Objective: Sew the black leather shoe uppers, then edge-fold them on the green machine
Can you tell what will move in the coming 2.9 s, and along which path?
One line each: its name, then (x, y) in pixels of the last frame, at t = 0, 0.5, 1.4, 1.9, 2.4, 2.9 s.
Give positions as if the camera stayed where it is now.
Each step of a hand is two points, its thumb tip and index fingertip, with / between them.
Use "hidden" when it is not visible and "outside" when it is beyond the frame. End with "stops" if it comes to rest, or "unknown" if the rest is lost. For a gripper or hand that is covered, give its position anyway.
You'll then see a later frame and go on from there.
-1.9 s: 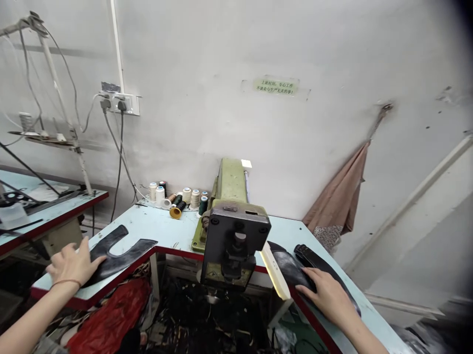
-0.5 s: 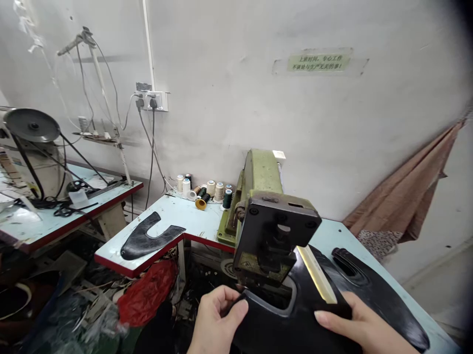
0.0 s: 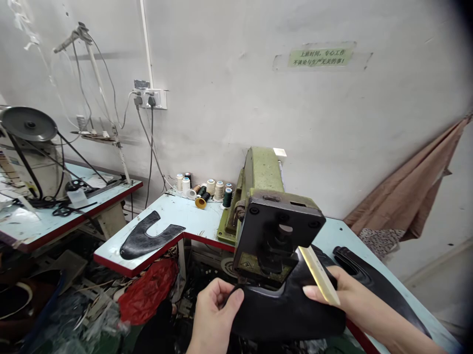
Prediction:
black leather shoe upper: (288, 313) (249, 303) (232, 307) (205, 285) (186, 286) hidden
black leather shoe upper: (381, 295) (381, 295) (381, 295) (381, 295) (381, 295) (363, 292)
left hand: (244, 287)/(237, 301) (215, 265)/(209, 270) (229, 281)/(226, 279) (218, 258)/(214, 256) (193, 253)/(192, 254) unknown

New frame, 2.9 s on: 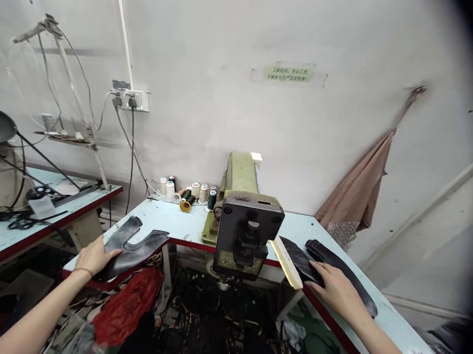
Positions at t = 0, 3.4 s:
black leather shoe upper: (325, 275) (199, 301)
right hand: (305, 277)/(306, 262) (255, 266)/(260, 240)

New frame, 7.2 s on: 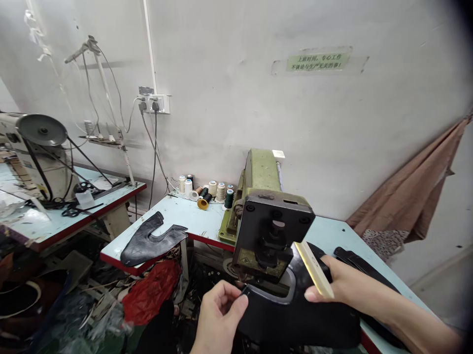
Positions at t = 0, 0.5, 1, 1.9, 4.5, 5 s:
black leather shoe upper: (296, 319) (279, 304) (244, 297) (227, 292) (142, 245) (142, 245)
black leather shoe upper: (366, 275) (366, 275) (366, 275) (366, 275) (293, 323) (284, 306)
left hand: (248, 293)/(240, 302) (236, 280)/(229, 290) (209, 260)/(204, 258) (225, 272)/(220, 270) (247, 303)/(239, 303) (246, 290)/(235, 300)

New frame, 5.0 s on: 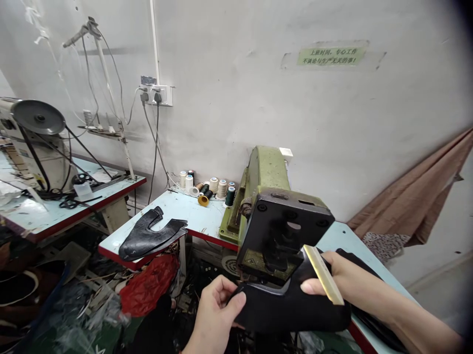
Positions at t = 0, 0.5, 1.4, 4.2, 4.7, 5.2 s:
black leather shoe upper: (288, 309) (254, 301) (234, 299) (141, 239) stops
black leather shoe upper: (362, 273) (362, 273) (362, 273) (307, 333) (289, 311) (250, 301)
left hand: (249, 291)/(237, 300) (220, 268)/(213, 276) (237, 282)/(233, 280) (251, 305)/(243, 312) (242, 284)/(235, 294) (214, 258)/(211, 263)
right hand: (301, 286)/(333, 291) (277, 281)/(268, 248) (279, 266)/(282, 243) (317, 314)/(319, 308) (302, 286)/(329, 293) (270, 282)/(265, 263)

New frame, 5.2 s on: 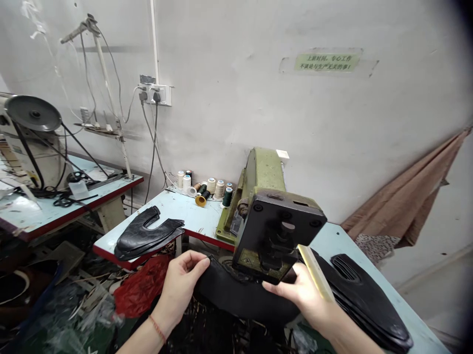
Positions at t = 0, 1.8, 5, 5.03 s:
black leather shoe upper: (244, 297) (239, 308) (138, 239) (138, 239)
black leather shoe upper: (367, 300) (367, 300) (295, 321) (293, 320)
left hand: (210, 257)/(207, 263) (237, 283)/(233, 274) (246, 296)/(237, 299) (246, 295)/(237, 299)
right hand: (265, 280)/(260, 262) (282, 248)/(285, 251) (307, 295)/(308, 290) (306, 292)/(309, 288)

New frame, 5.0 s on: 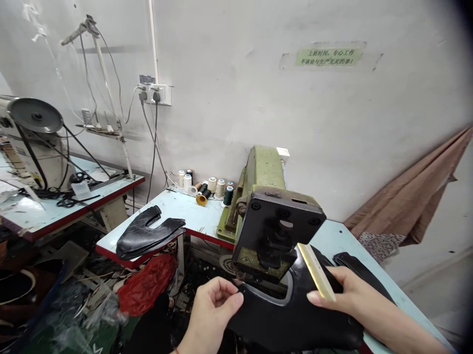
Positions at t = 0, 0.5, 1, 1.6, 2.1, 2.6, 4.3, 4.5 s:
black leather shoe upper: (292, 319) (275, 307) (243, 297) (247, 311) (227, 298) (203, 281) (142, 235) (142, 235)
left hand: (246, 294)/(238, 297) (235, 281)/(228, 285) (212, 256)/(207, 257) (247, 288)/(245, 282) (227, 278)/(223, 273) (210, 259)/(207, 254) (244, 348)/(244, 337) unknown
right hand: (307, 291)/(310, 287) (292, 277)/(318, 286) (265, 279)/(262, 265) (256, 292)/(256, 284) (270, 266)/(274, 239) (265, 281)/(265, 280) unknown

